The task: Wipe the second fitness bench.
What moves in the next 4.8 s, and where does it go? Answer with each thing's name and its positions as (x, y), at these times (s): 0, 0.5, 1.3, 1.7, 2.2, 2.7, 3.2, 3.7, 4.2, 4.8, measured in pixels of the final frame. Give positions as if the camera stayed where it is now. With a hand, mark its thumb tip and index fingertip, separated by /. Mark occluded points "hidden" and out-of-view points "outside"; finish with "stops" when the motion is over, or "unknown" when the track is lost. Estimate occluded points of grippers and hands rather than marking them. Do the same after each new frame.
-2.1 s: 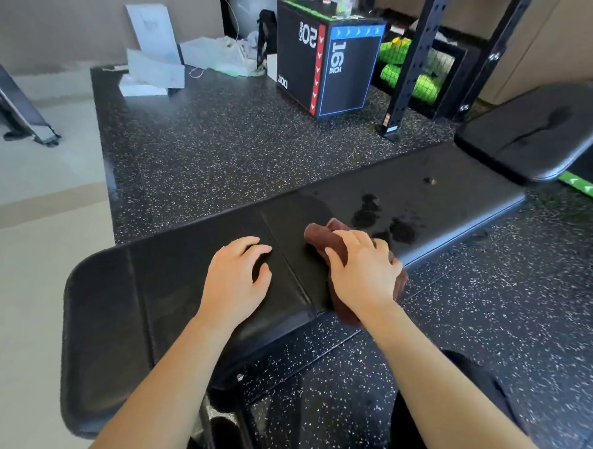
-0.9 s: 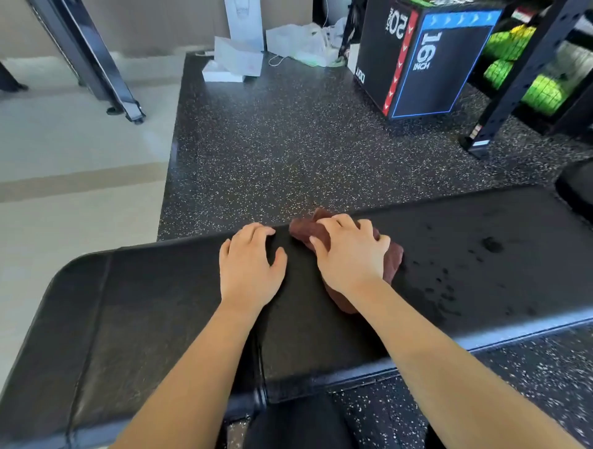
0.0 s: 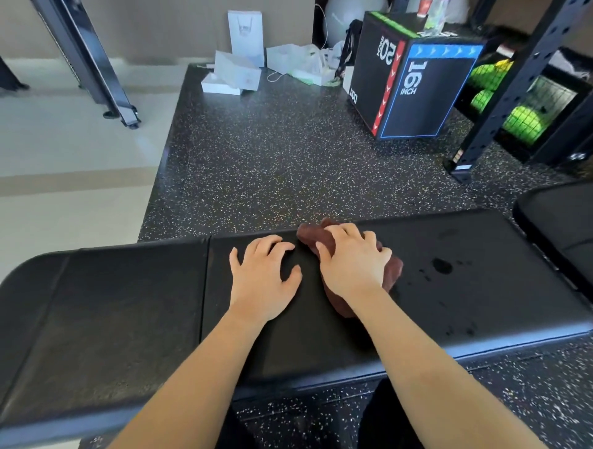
brown cleaning cloth: (347, 265) (374, 307) (356, 347) (368, 344) (345, 247) (360, 243) (356, 240) (387, 232) (464, 221) (483, 216)
left hand: (298, 266)/(293, 247) (292, 268)/(290, 250) (288, 275)/(289, 256) (288, 279)/(288, 262) (285, 243)/(285, 228) (290, 239)/(289, 226) (304, 240)/(297, 230) (314, 230)/(305, 228) (372, 224)/(362, 226) (371, 224)/(362, 226)
right hand: (322, 241)/(328, 231) (348, 289)/(353, 272) (328, 333)/(339, 311) (338, 325)/(348, 304) (321, 225)/(327, 218) (333, 222)/(341, 214) (329, 221)/(331, 214) (361, 218)/(361, 212) (435, 209)/(435, 207) (455, 204)/(454, 203)

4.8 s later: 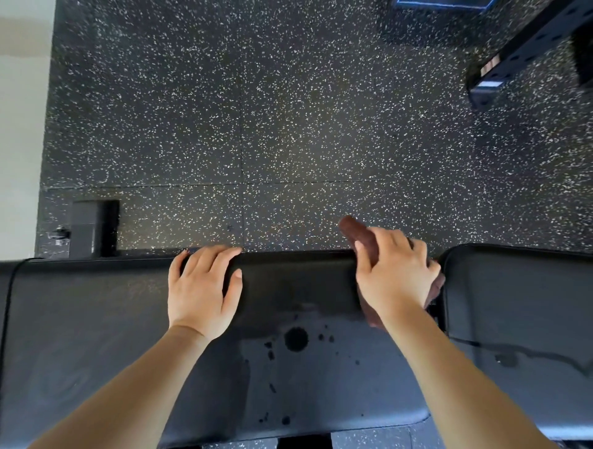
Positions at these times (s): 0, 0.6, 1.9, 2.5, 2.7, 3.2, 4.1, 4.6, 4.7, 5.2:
brown cleaning cloth: (389, 270) (344, 308) (284, 323) (264, 390) (259, 414) (354, 409) (388, 402) (408, 327) (408, 315) (401, 366)
left hand: (234, 269)/(236, 253) (234, 271)/(236, 252) (203, 323)/(201, 294) (191, 339)/(195, 308) (180, 367)/(189, 343) (182, 368)/(193, 345) (263, 375)/(273, 350) (344, 352)/(350, 329) stops
right hand: (364, 244)/(371, 235) (318, 297)/(331, 275) (249, 314)/(259, 289) (225, 388)/(236, 364) (220, 412)/(230, 391) (325, 396)/(335, 374) (370, 388)/(380, 363) (399, 308)/(415, 288) (398, 298)/(412, 280) (384, 350)/(397, 326)

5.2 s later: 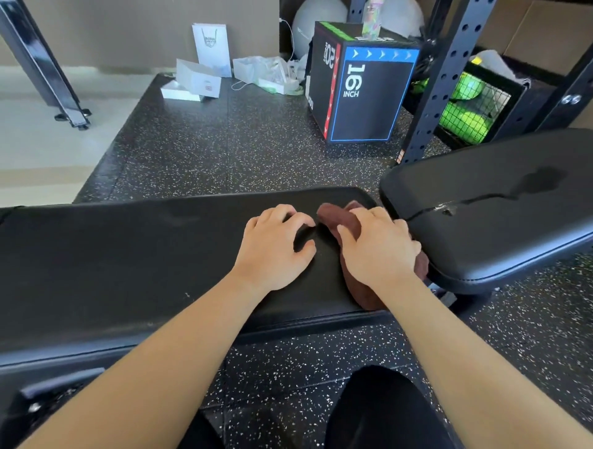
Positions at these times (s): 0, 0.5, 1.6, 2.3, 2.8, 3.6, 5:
brown cleaning cloth: (370, 252) (286, 279) (505, 179) (432, 183) (453, 161) outside (572, 160)
left hand: (311, 242)/(312, 223) (175, 252)/(184, 239) (422, 169)/(424, 171) (350, 184)/(344, 181) (361, 177)/(356, 179) (518, 138)/(501, 138) (428, 176)/(436, 157)
right hand: (344, 224)/(352, 211) (250, 259)/(258, 247) (476, 183)/(472, 170) (414, 196)/(404, 171) (422, 156)/(421, 150) (559, 117)/(559, 122) (531, 159)/(542, 147)

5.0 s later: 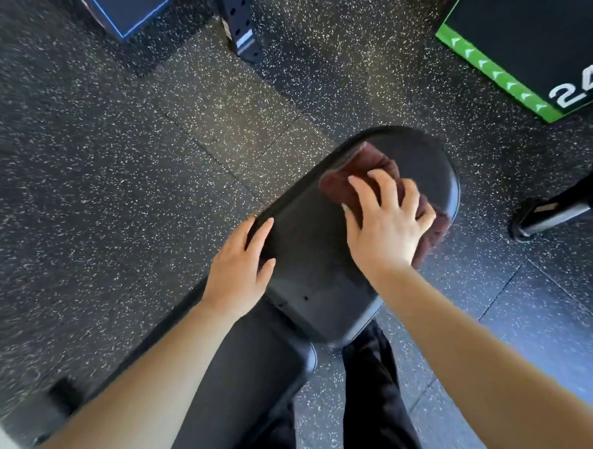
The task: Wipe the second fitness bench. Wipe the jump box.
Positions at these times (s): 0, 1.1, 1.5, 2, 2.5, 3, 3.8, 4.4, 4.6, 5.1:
brown cleaning cloth: (382, 202) (311, 309) (424, 234) (421, 266) (452, 206) (379, 298) outside outside outside outside
left hand: (271, 258)/(268, 219) (215, 329)/(217, 297) (336, 248)/(345, 214) (350, 250)/(361, 213) (356, 253)/(360, 214) (287, 312)/(300, 279) (255, 422)/(271, 365) outside outside outside
right hand: (349, 207)/(356, 180) (295, 326)/(287, 300) (413, 215)/(435, 195) (418, 255)/(433, 234) (459, 184)/(475, 164) (381, 287)/(407, 276) (316, 426)/(331, 390) outside outside outside

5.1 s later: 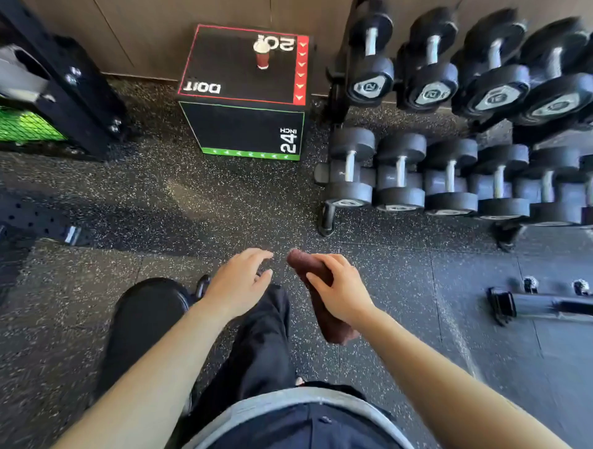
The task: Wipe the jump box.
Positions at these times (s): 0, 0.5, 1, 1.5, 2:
brown cleaning cloth: (323, 294) (264, 146) (234, 54) (222, 61) (215, 84)
left hand: (270, 268)/(273, 251) (217, 117)/(219, 106) (198, 36)/(194, 31) (202, 55)/(196, 52) (204, 87)/(198, 85)
right hand: (309, 274)/(310, 257) (250, 129)/(253, 121) (219, 44)/(218, 40) (212, 54)/(211, 53) (209, 87)/(207, 81)

